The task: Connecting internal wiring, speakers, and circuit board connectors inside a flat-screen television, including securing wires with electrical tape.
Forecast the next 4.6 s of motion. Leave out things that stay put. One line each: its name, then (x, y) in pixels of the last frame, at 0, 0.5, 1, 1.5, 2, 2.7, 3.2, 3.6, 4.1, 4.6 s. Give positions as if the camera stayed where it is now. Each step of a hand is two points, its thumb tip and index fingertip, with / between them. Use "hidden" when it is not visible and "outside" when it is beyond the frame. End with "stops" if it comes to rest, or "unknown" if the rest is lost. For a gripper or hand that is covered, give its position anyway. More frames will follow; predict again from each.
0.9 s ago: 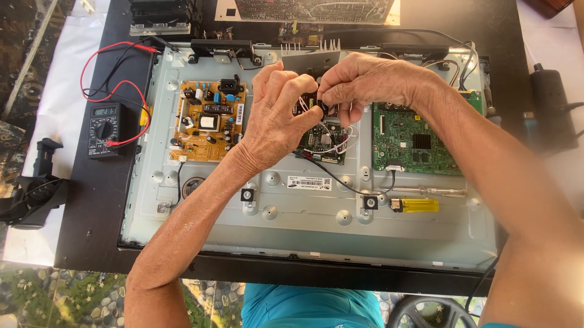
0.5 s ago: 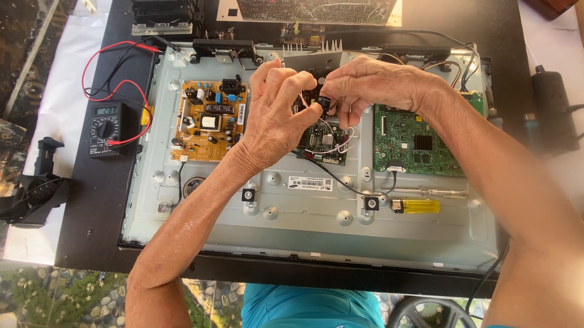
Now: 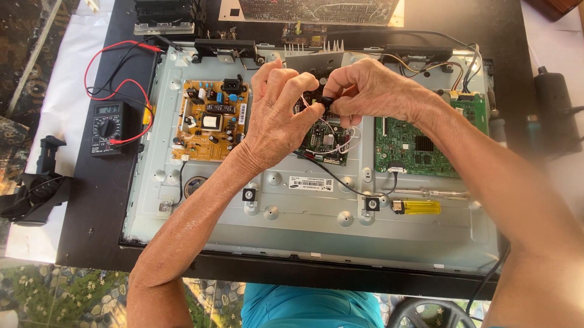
long black cable: (320, 166) (319, 166) (315, 164) (300, 152) (297, 152) (300, 152) (303, 154) (303, 154) (300, 154) (298, 154)
short black wire: (327, 102) (326, 102) (325, 99) (330, 92) (329, 87) (333, 88) (336, 84) (339, 84) (348, 92) (350, 95)
left hand: (316, 95)/(313, 113) (320, 103)/(313, 104) (311, 99)/(313, 101) (321, 92)/(327, 93) (324, 92)/(328, 89) (328, 86)/(325, 91) (322, 75)/(320, 74) (330, 80)/(326, 87) (316, 71)/(332, 67) (274, 99)/(281, 84)
right hand: (337, 110)/(328, 112) (337, 108)/(328, 107) (334, 99)/(325, 99) (338, 86)/(336, 91) (340, 89)/(331, 86) (347, 77)/(342, 84) (346, 89)/(327, 64) (330, 84)/(334, 78) (338, 66)/(347, 69) (363, 82)/(369, 74)

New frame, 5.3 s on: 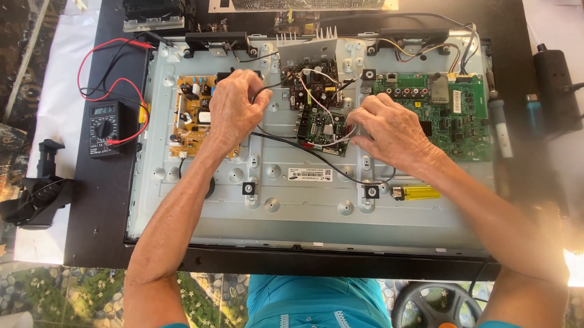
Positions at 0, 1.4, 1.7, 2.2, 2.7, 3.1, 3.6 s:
dark circuit board with aluminium heatsink: (311, 73) (315, 57) (310, 56) stops
small dark green circuit board: (322, 130) (315, 112) stops
short black wire: (344, 87) (344, 87) (344, 87) (336, 74) stops
left hand: (265, 91)/(261, 94) (291, 45)/(296, 14) (263, 68)/(270, 60) (296, 110)/(279, 119) (297, 109)/(283, 120) (293, 108)/(280, 121) (293, 104)/(280, 112)
right hand: (355, 143)/(354, 123) (336, 131)/(332, 116) (355, 91)/(348, 83) (333, 96)/(335, 73) (332, 93)/(335, 77) stops

